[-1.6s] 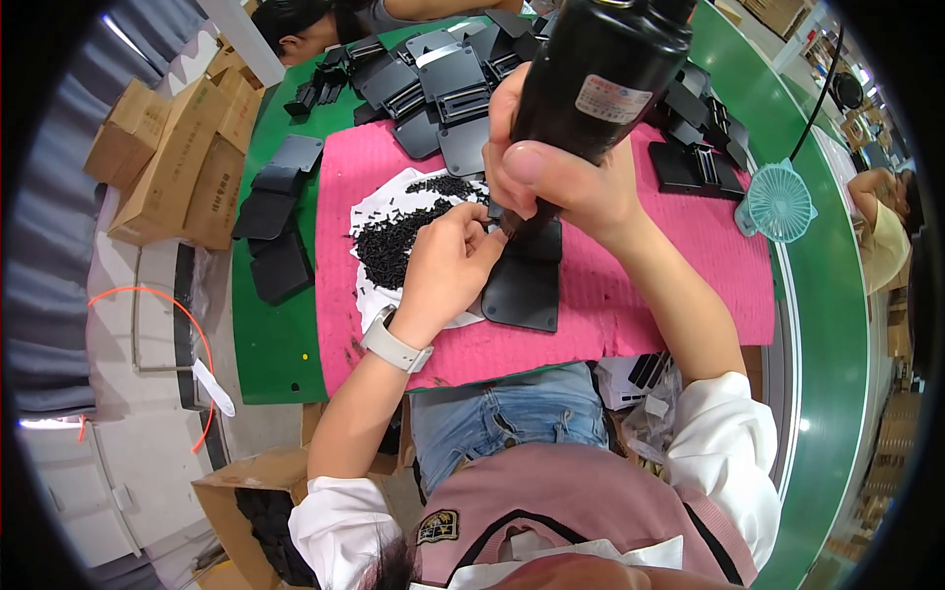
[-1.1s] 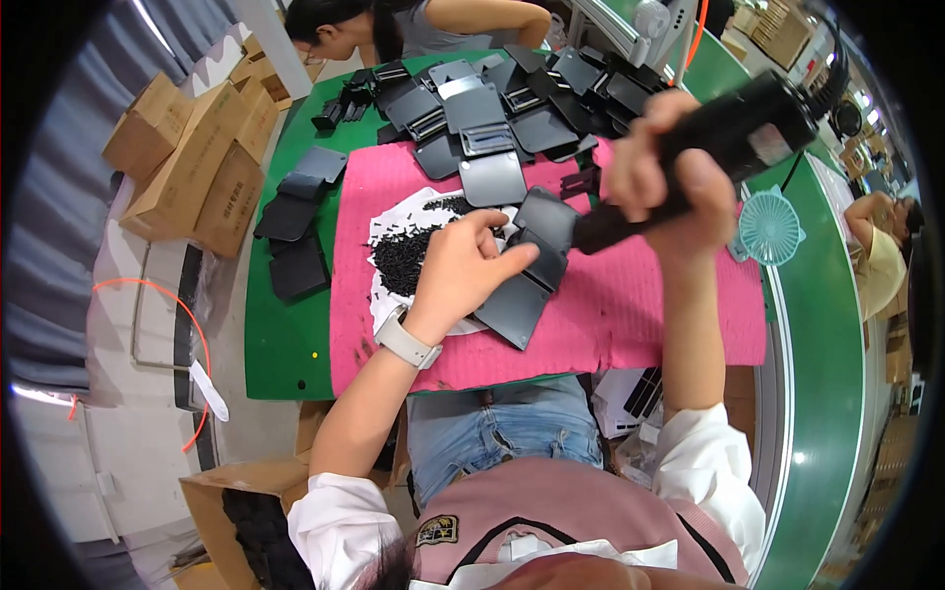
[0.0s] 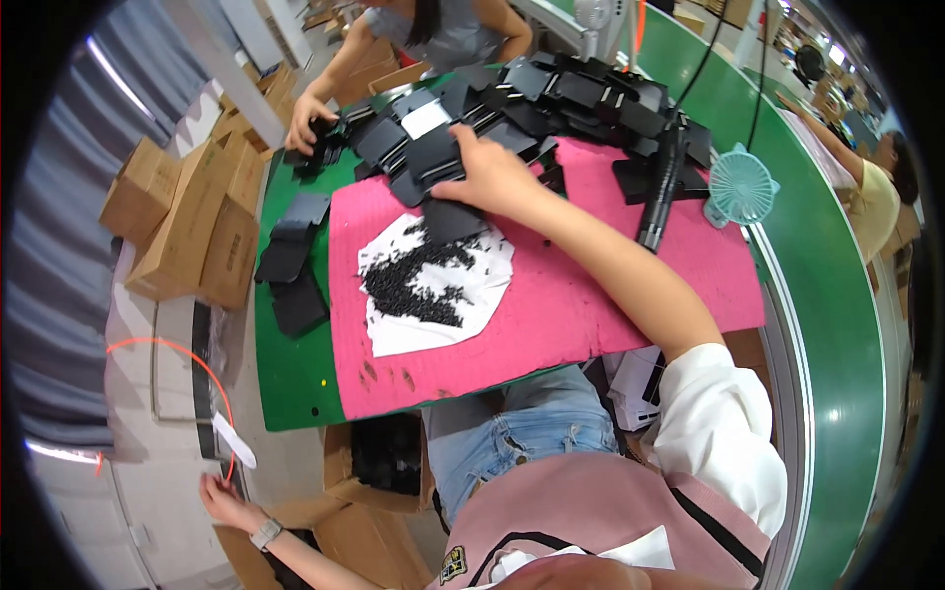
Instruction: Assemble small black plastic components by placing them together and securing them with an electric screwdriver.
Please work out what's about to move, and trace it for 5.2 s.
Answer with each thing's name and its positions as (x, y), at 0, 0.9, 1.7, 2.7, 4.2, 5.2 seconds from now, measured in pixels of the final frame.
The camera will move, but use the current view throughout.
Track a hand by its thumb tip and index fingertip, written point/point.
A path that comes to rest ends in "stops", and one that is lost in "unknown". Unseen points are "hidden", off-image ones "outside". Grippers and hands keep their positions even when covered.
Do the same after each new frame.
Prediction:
black electric screwdriver: (664, 180) (664, 180) (664, 180) (664, 180) (650, 179) (582, 88)
black plastic stand assembly: (440, 177) (263, 217) (326, 211) (411, 229) (542, 261) (542, 261)
small black plastic cover plate: hidden (357, 169) (416, 137) (422, 229) (544, 255) (544, 255)
left hand: (205, 478)/(206, 473) (252, 230)/(254, 211) (331, 213)/(331, 186) (413, 234)/(408, 202) (405, 220)/(408, 223) (482, 222)/(479, 220)
right hand: (438, 186)/(457, 128) (385, 172)/(360, 158) (434, 119)/(436, 121) (441, 225)/(450, 160) (640, 159)/(637, 152) (589, 51)/(537, 45)

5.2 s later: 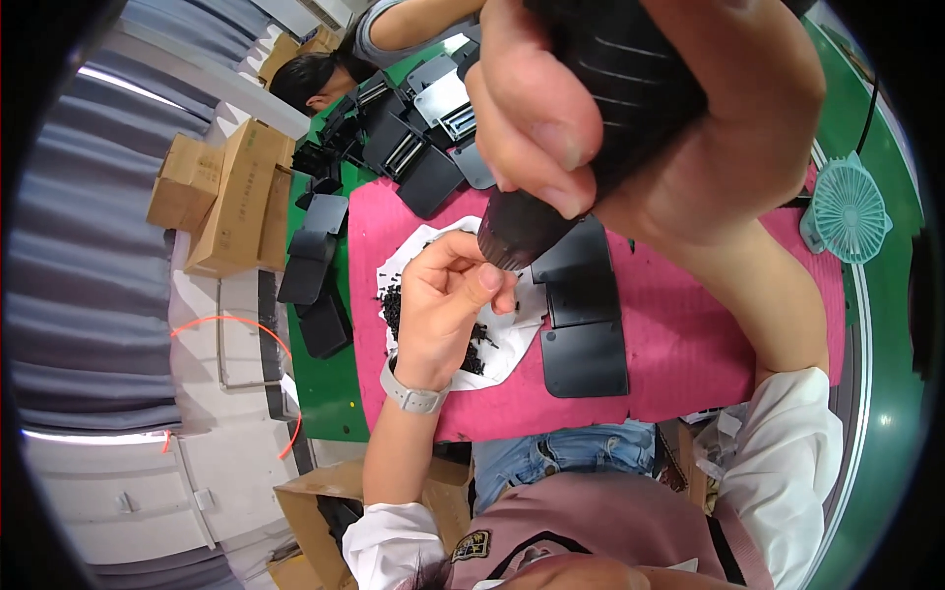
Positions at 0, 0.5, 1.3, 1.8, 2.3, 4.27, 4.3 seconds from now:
black electric screwdriver: (613, 103) (549, 185) (422, 221) (425, 289) (468, 318) (701, 230) (693, 235)
black plastic stand assembly: (580, 302) (580, 302) (573, 362) (581, 374) (535, 404) (538, 350) (541, 351)
left hand: (494, 268)/(495, 257) (522, 298)/(501, 234) (538, 314)/(537, 300) (531, 309)/(533, 294) (534, 289)/(520, 251) (576, 325)/(562, 278) (576, 326)/(562, 279)
right hand: (621, 4)/(516, 0) (465, 57)/(410, 95) (499, 370)/(463, 323) (513, 397)/(454, 352) (540, 234)/(442, 203) (659, 269)/(624, 205) (635, 279)/(617, 211)

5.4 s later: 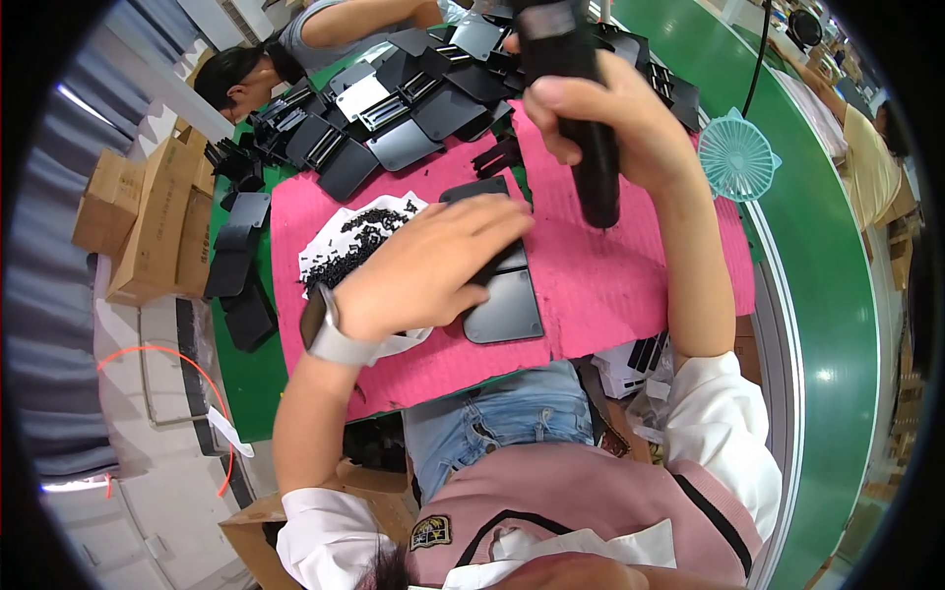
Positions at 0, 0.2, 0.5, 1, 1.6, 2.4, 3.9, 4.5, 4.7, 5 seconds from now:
black electric screwdriver: (573, 91) (547, 126) (557, 126) (561, 93) stops
black plastic stand assembly: (495, 263) (508, 255) (511, 236) (301, 201) (293, 287) hidden hidden hidden hidden hidden
left hand: (473, 288)/(521, 229) (462, 279)/(531, 244) (463, 267)/(495, 209) (367, 165)/(350, 146) (354, 207)/(353, 191) (259, 579)/(267, 578) (343, 211)/(354, 203) (348, 216)/(357, 204) (354, 214)/(364, 205) (364, 216)/(373, 209)
right hand: (535, 97)/(519, 82) (510, 126)/(518, 75) (523, 122)/(539, 66) (448, 253)/(403, 183) (459, 195)/(420, 235) (454, 85)/(467, 37) (421, 152)/(437, 98) (474, 105)/(462, 78) (457, 106)/(457, 75) (495, 124)/(489, 103)

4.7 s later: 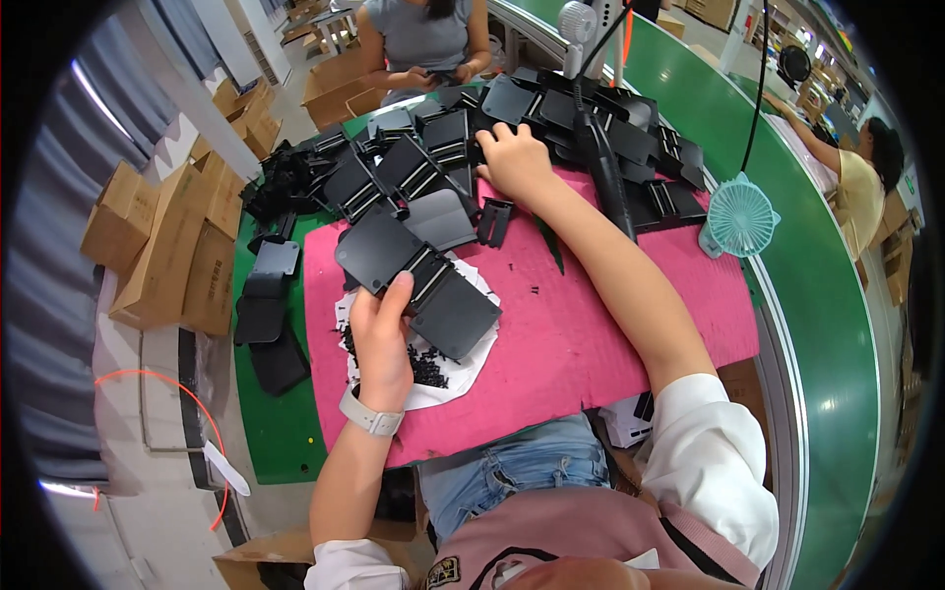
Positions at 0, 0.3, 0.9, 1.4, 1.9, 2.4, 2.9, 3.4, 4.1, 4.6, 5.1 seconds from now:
black electric screwdriver: (605, 174) (605, 174) (605, 174) (605, 174) (605, 174) (605, 174) (605, 174) (603, 195) (599, 179) (621, 230) (623, 227)
black plastic stand assembly: (419, 282) (412, 287) (425, 283) (429, 276) (449, 286) (523, 312) (526, 328) stops
small black plastic cover plate: hidden (495, 176) (519, 200) (503, 212) (458, 288) (519, 313) (525, 324) (535, 325) stops
left hand: (400, 272)/(408, 265) (411, 276)/(417, 269) (421, 277)/(430, 268) (439, 282)/(441, 275) (468, 307)/(462, 277) (400, 322)/(384, 299) (382, 320)/(373, 320) (367, 296)/(375, 299) (473, 286)/(477, 287) (503, 317)/(509, 305) (505, 314)/(501, 299)
right hand: (484, 170)/(485, 139) (520, 190)/(516, 169) (543, 218)/(537, 183) (532, 211)/(523, 192) (487, 287)/(482, 246) (547, 298)/(556, 296) (552, 304)/(574, 317) (598, 201)/(625, 192) (634, 123)/(569, 105) (745, 203)/(638, 145) (723, 162)/(642, 147)

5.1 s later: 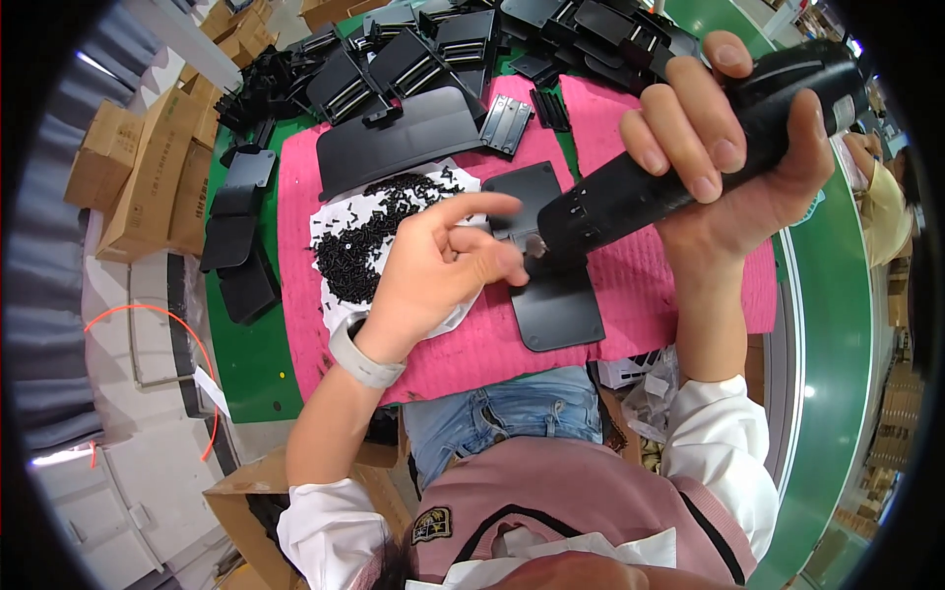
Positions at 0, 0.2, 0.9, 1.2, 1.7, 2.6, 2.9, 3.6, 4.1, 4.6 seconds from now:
black electric screwdriver: (694, 155) (706, 141) (609, 189) (592, 230) (692, 272) (705, 187) (694, 160) (678, 185) (665, 189) (725, 150)
black plastic stand assembly: (546, 263) (546, 263) (551, 300) (552, 302) (545, 274) (545, 261) stops
left hand: (512, 240)/(508, 219) (506, 227)/(473, 205) (508, 245)/(493, 218) (515, 244)/(496, 217) (513, 237)/(493, 216) (446, 189)/(462, 178) (393, 182)/(403, 191) (507, 253)/(495, 248) (508, 264)/(497, 257) (536, 287)/(496, 227)
right hand: (827, 119)/(737, 60) (774, 132)/(650, 75) (487, 278)/(487, 196) (508, 297)/(487, 216) (572, 279)/(504, 183) (843, 234)/(751, 121) (832, 171)/(744, 83) (857, 209)/(782, 111) (849, 213)/(768, 114) (831, 164)/(711, 91)

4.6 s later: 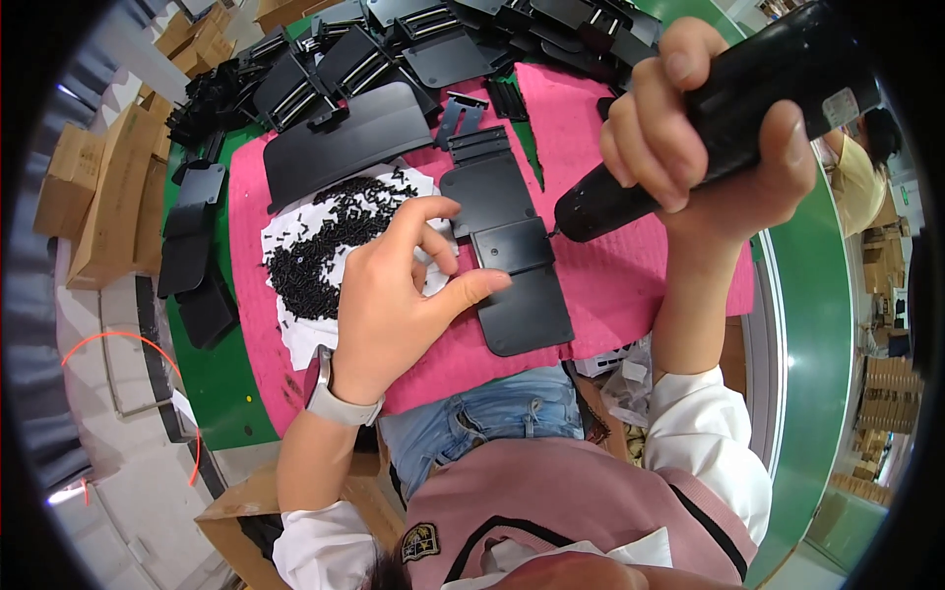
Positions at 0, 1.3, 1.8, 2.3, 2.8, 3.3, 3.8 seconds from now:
black electric screwdriver: (716, 125) (716, 128) (630, 97) (620, 88) stops
black plastic stand assembly: (509, 252) (513, 254) (510, 254) (504, 258) (401, 194) (379, 266) (222, 567)
left hand: (500, 287)/(454, 225) (497, 278)/(472, 241) (382, 218)/(349, 210) (368, 209)/(344, 215) (457, 260)/(396, 175) (335, 295)/(319, 187) (207, 576)/(210, 566)
right hand: (830, 143)/(690, 60) (626, 203)/(577, 134) (591, 76)/(590, 53) (517, 232)/(464, 214) (427, 272)/(443, 149) (522, 176)/(456, 247) (454, 200)/(452, 202)

